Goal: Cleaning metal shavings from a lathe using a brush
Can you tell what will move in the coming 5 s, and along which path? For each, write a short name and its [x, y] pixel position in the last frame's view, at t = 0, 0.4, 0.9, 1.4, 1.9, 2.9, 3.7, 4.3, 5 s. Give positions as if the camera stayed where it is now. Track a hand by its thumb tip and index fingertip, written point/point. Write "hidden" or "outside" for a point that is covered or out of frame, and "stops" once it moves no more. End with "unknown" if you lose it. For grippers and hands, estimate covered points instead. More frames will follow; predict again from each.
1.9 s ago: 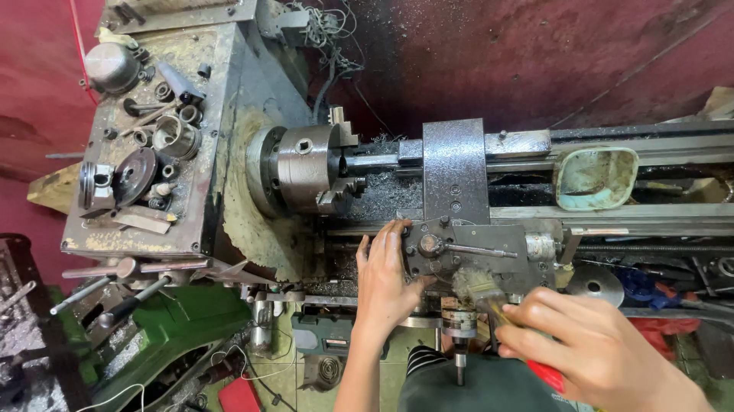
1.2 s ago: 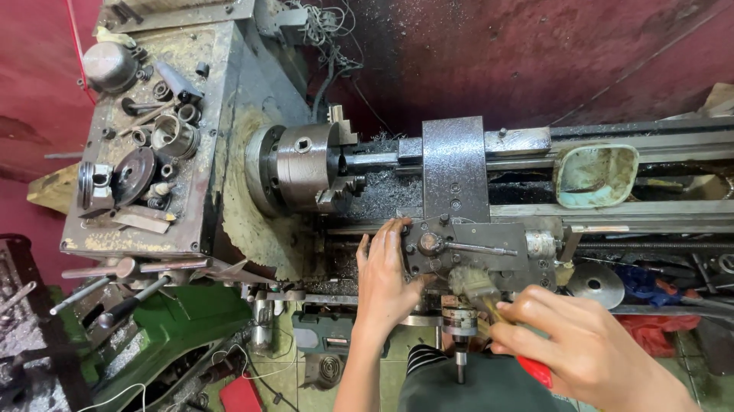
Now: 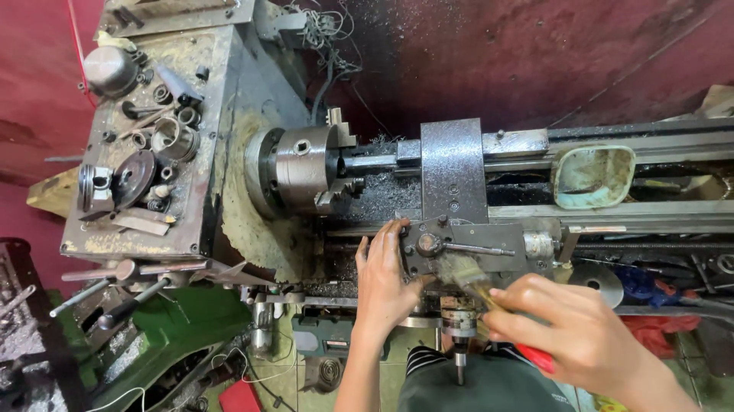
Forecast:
red-handled paintbrush: [498, 312] [497, 312] [508, 312] [476, 315] [468, 308] [468, 306] [462, 305] [484, 314] [485, 311]
left hand: [428, 279]/[406, 224] [429, 278]/[406, 223] [429, 278]/[405, 223] [419, 279]/[402, 223] [423, 279]/[403, 224] [417, 281]/[404, 225] [413, 281]/[403, 224] [424, 279]/[404, 223] [430, 279]/[405, 224]
right hand: [493, 335]/[490, 319] [497, 335]/[490, 321] [498, 329]/[502, 318] [465, 335]/[467, 325] [467, 325]/[464, 316] [463, 327]/[467, 316] [457, 329]/[459, 315] [476, 334]/[480, 323] [475, 333]/[483, 325]

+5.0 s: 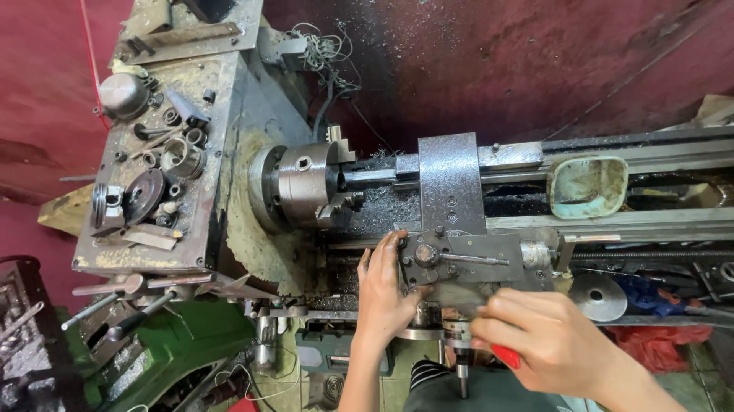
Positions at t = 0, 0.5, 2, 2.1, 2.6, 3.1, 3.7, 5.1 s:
red-handled paintbrush: [479, 318] [491, 318] [466, 305] [465, 306] [471, 309] [478, 317] [460, 313] [466, 322]
left hand: [430, 289]/[403, 236] [428, 289]/[402, 234] [425, 287]/[403, 234] [424, 288]/[402, 235] [426, 288]/[404, 234] [423, 290]/[402, 235] [413, 293]/[402, 235] [415, 291]/[399, 234]
right hand: [471, 340]/[478, 332] [482, 338]/[491, 334] [458, 313]/[462, 305] [461, 320]/[462, 310] [463, 322]/[474, 319] [468, 338]/[476, 328] [459, 334]/[455, 323] [464, 344]/[464, 337]

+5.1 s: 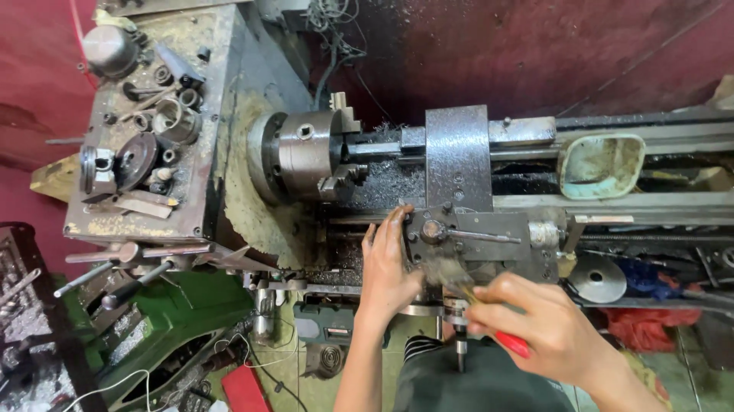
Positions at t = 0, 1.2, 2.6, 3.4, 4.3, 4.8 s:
red-handled paintbrush: [475, 301] [475, 295] [476, 296] [489, 301] [506, 278] [509, 273]
left hand: [419, 268]/[406, 209] [433, 260]/[407, 208] [424, 265]/[406, 209] [425, 265]/[407, 208] [437, 266]/[407, 209] [435, 265]/[409, 210]
right hand: [472, 323]/[472, 316] [473, 314]/[470, 306] [476, 311]/[474, 310] [487, 320]/[484, 311] [519, 303]/[493, 285] [525, 292]/[501, 283]

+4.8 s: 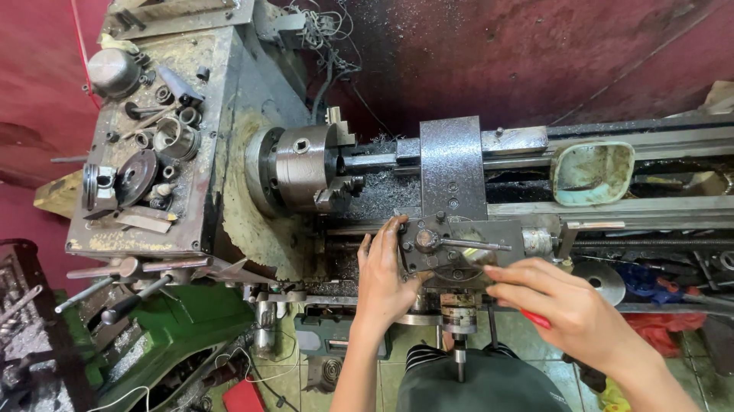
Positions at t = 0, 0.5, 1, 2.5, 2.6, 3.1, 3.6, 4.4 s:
red-handled paintbrush: [500, 280] [495, 275] [493, 268] [519, 213] [499, 214] [520, 215] [506, 204] [511, 192]
right hand: [517, 298]/[493, 290] [513, 298]/[488, 287] [512, 294]/[485, 283] [515, 218]/[513, 212] [493, 220]/[491, 212] [518, 217]/[516, 214] [506, 196]/[503, 204] [513, 184]/[511, 188]

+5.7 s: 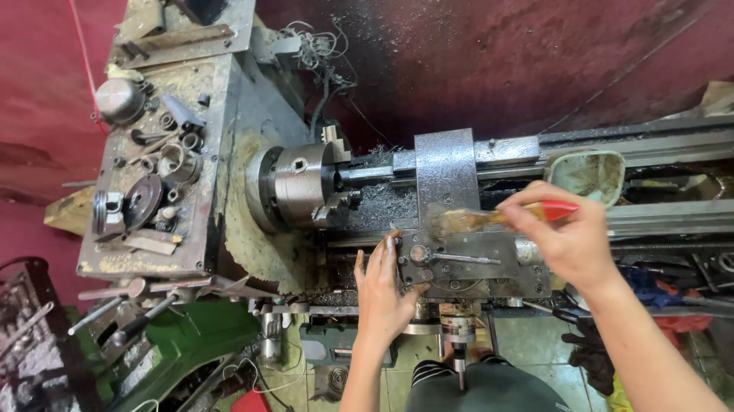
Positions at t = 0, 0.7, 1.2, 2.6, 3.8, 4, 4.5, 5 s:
red-handled paintbrush: [502, 216] [506, 211] [513, 194] [478, 200] [459, 188] [491, 181] [466, 189] [452, 175]
right hand: [507, 211]/[503, 212] [510, 203]/[510, 203] [514, 185]/[515, 187] [471, 194]/[472, 197] [457, 181]/[458, 185] [485, 171]/[490, 175] [465, 179]/[469, 181] [450, 173]/[452, 170]

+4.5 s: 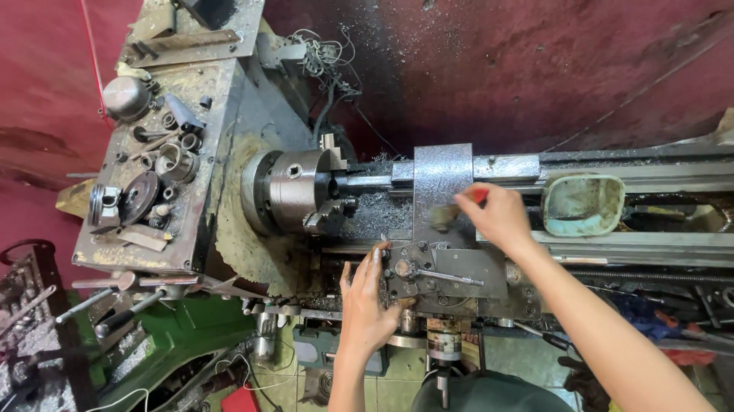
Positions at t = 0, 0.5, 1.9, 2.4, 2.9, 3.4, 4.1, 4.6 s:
red-handled paintbrush: [456, 206] [443, 192] [496, 217] [501, 215] [526, 218] [523, 224] [506, 221] [516, 269]
right hand: [455, 196]/[461, 198] [440, 189]/[443, 187] [490, 205]/[495, 210] [498, 201]/[504, 205] [518, 209]/[526, 214] [515, 224]/[519, 218] [503, 212]/[501, 217] [512, 261]/[512, 266]

